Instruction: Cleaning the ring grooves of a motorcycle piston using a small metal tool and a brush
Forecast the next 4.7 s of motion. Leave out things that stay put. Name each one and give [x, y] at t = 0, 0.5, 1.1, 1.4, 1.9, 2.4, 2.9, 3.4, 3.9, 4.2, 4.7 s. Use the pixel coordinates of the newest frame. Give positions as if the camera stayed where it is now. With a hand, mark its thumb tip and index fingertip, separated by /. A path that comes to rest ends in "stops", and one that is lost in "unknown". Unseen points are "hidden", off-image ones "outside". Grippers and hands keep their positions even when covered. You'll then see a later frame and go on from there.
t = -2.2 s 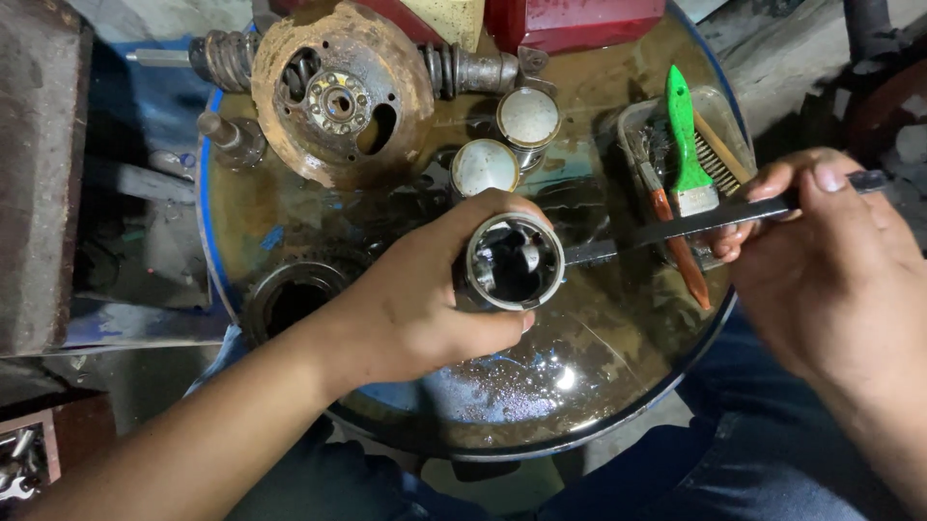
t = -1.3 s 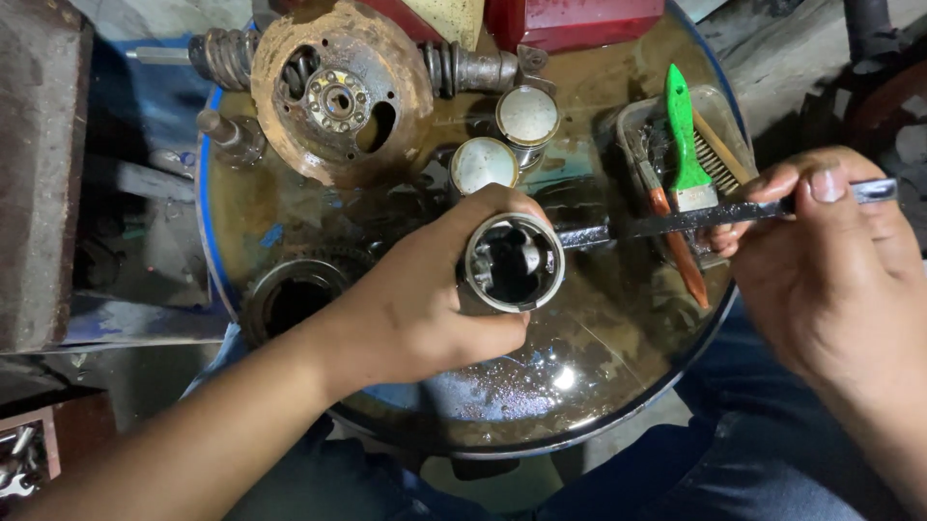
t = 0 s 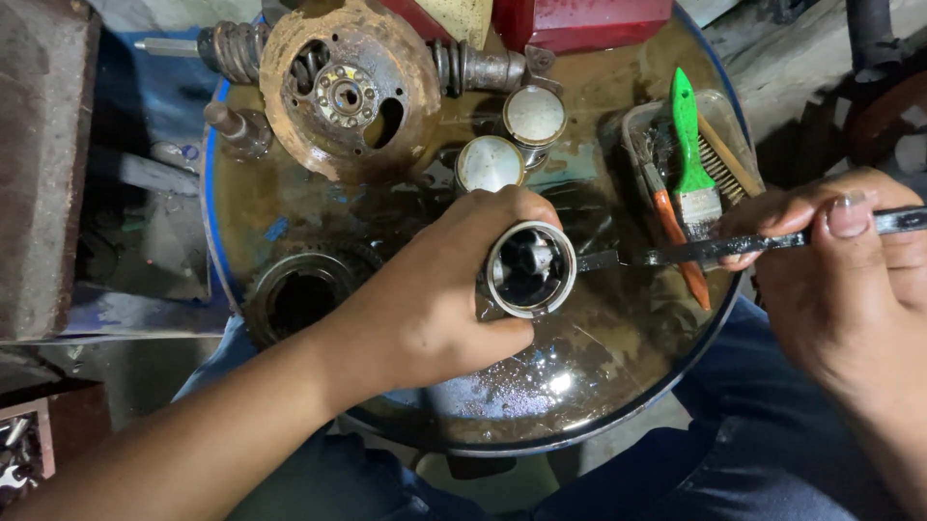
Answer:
thin black wire brush: [746, 245] [739, 239] [750, 246] [750, 251] [759, 253] [766, 232] [788, 194] [813, 178] [901, 154] [848, 170] [799, 186]
left hand: [514, 319]/[550, 250] [513, 320]/[551, 249] [518, 321]/[554, 256] [517, 324]/[567, 254] [518, 325]/[567, 256] [552, 308]/[562, 237] [553, 327]/[557, 248] [561, 341]/[555, 269] [556, 343]/[556, 248] stops
right hand: [841, 210]/[790, 225] [833, 203]/[781, 217] [830, 210]/[778, 229] [826, 205]/[790, 219] [823, 198]/[773, 222] [912, 204]/[852, 210] [917, 197]/[872, 194] [806, 187]/[778, 179] [834, 191]/[808, 160] [724, 237]/[726, 192] [683, 260]/[687, 255]

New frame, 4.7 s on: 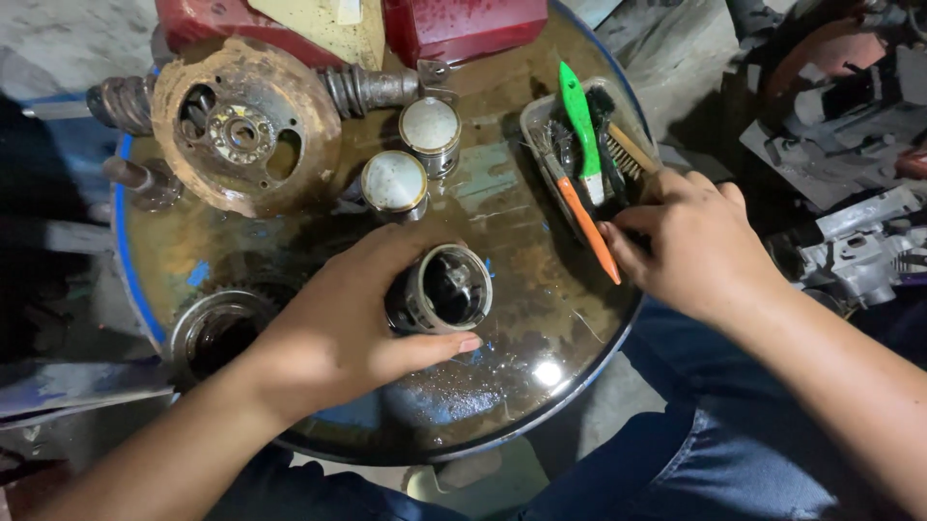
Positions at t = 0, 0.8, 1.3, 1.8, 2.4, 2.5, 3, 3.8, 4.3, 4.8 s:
open-skirted metal piston: [440, 291] [429, 303] [408, 318] [409, 315] [412, 318] stops
thin black wire brush: hidden [629, 219] [638, 186] [659, 156] [635, 149] [638, 144] [609, 179] [597, 184] [602, 179] [633, 138]
left hand: [469, 342]/[468, 247] [453, 358]/[446, 258] [434, 374]/[431, 268] [436, 374]/[432, 266] [437, 376]/[436, 269] [438, 375]/[436, 269] [438, 377]/[440, 268] [440, 377]/[439, 275] [440, 382]/[441, 282] [441, 379]/[445, 283]
right hand: [607, 239]/[612, 234] [611, 240]/[612, 227] [644, 211]/[649, 204] [676, 171]/[677, 151] [631, 162]/[613, 143] [650, 160]/[625, 139] [614, 227]/[585, 177] [612, 221]/[593, 166] [623, 205]/[598, 161] [653, 163]/[638, 135]

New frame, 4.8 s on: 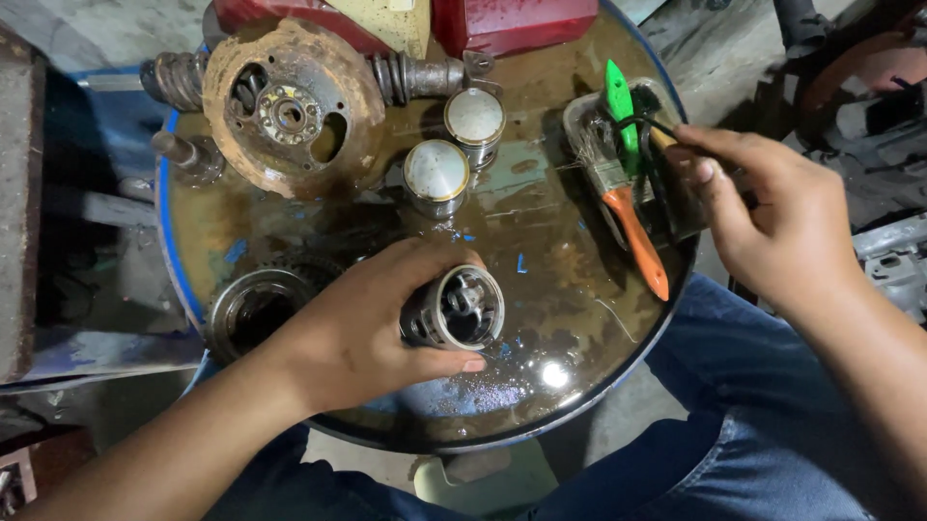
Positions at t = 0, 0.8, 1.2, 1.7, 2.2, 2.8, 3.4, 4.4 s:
open-skirted metal piston: [455, 310] [458, 313] [459, 315] [459, 315] [461, 316] [461, 315] [460, 313] [463, 280]
thin black wire brush: [681, 139] [701, 122] [708, 155] [689, 161] [645, 175] [679, 126] [668, 130] [659, 189]
left hand: [475, 369]/[483, 274] [476, 372]/[486, 276] [479, 373]/[487, 281] [478, 374]/[487, 282] [477, 374]/[488, 280] [480, 375]/[490, 280] [484, 372]/[489, 293] [496, 338]/[489, 272]
right hand: [700, 165]/[685, 136] [751, 133]/[738, 121] [770, 135]/[751, 142] [729, 161]/[711, 161] [640, 194]/[627, 159] [690, 136]/[674, 121] [689, 132]/[663, 124] [787, 135]/[691, 175]

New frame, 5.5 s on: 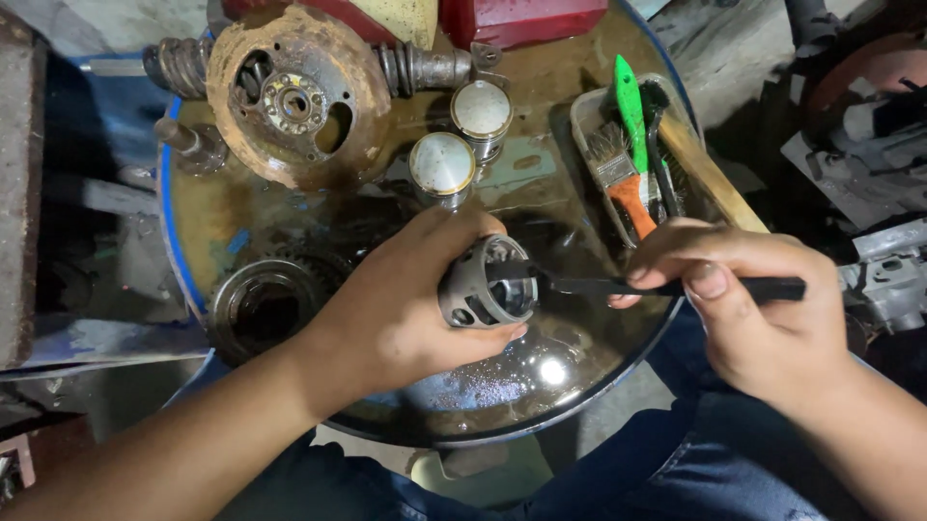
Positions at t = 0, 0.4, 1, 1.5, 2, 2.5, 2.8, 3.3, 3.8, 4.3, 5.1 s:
open-skirted metal piston: [490, 284] [496, 266] [498, 281] [484, 301] [485, 305] [488, 303] [488, 314] [489, 348] [488, 280] [503, 299] [506, 302]
thin black wire brush: [652, 287] [718, 206] [666, 214] [652, 241] [651, 244] [649, 242] [635, 247] [637, 276] [645, 234] [654, 239] [660, 233]
left hand: [515, 337]/[510, 262] [511, 316]/[511, 239] [507, 335]/[516, 241] [493, 359]/[512, 255] [491, 349]/[504, 271] [491, 352]/[510, 265] [493, 357]/[517, 260] [488, 402]/[537, 292] [507, 331]/[514, 243] [522, 324]/[543, 246] [527, 340]/[554, 213]
right hand: [701, 271]/[650, 276] [847, 156]/[758, 186] [728, 172]/[707, 194] [700, 203]/[682, 218] [690, 211]/[664, 232] [684, 210]/[656, 231] [671, 211]/[643, 235] [667, 239]/[646, 266] [669, 213]/[636, 228] [673, 216]/[629, 235] [687, 202]/[648, 224]

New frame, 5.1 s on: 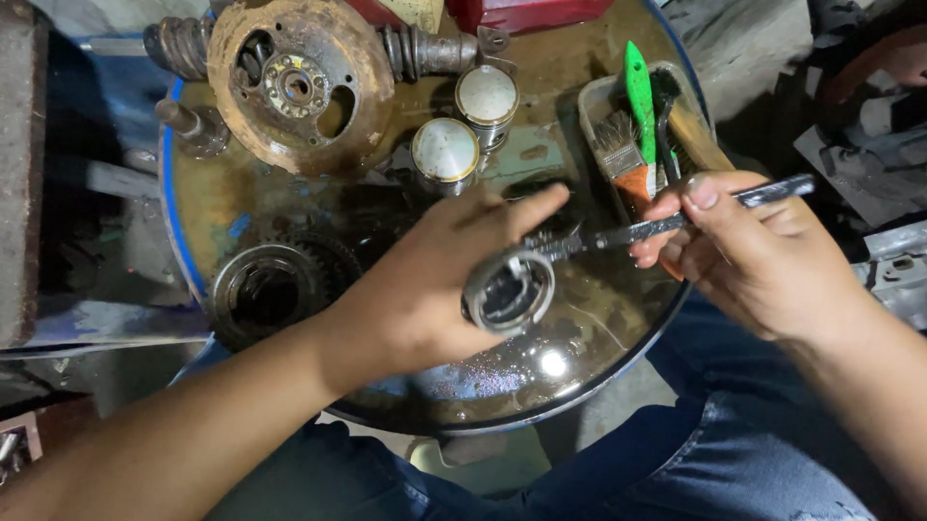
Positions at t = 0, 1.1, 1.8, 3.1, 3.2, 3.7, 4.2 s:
open-skirted metal piston: [508, 291] [517, 267] [526, 285] [506, 283] [513, 290] [505, 269] [508, 269]
thin black wire brush: [666, 224] [714, 275] [631, 350] [661, 292] [633, 304] [643, 250] [606, 265]
left hand: [528, 330]/[559, 201] [529, 290]/[540, 214] [525, 331]/[543, 251] [510, 339]/[519, 271] [514, 338]/[523, 264] [509, 317]/[504, 284] [522, 321]/[500, 285]
right hand: [696, 193]/[654, 215] [782, 260]/[767, 252] [626, 363]/[598, 335] [670, 282]/[652, 292] [648, 289]/[634, 298] [657, 239]/[646, 253] [621, 239]/[619, 262]

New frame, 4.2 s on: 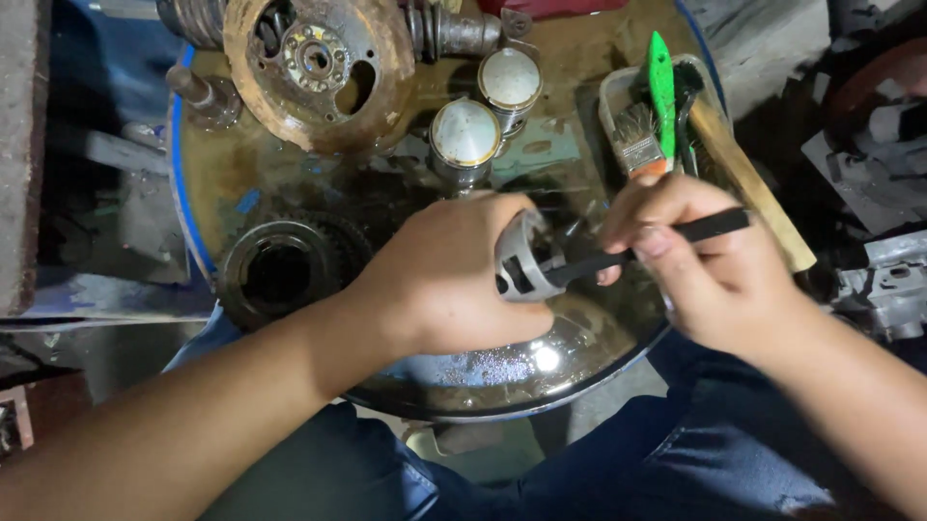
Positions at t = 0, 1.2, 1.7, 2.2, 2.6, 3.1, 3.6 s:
open-skirted metal piston: [527, 258] [532, 243] [530, 237] [541, 250] [537, 247] [533, 237] [541, 248]
thin black wire brush: [630, 256] [631, 205] [628, 192] [670, 198] [657, 199] [671, 185] [651, 204]
left hand: [540, 311]/[517, 274] [550, 301]/[529, 231] [553, 292]/[535, 231] [563, 308]/[543, 246] [560, 306]/[533, 252] [556, 304]/[549, 236] [559, 306]/[549, 250]
right hand: [648, 230]/[643, 254] [637, 176]/[640, 183] [674, 149]/[646, 172] [725, 145]/[693, 172] [706, 150]/[686, 170] [722, 137]/[699, 157] [712, 152]/[681, 180]

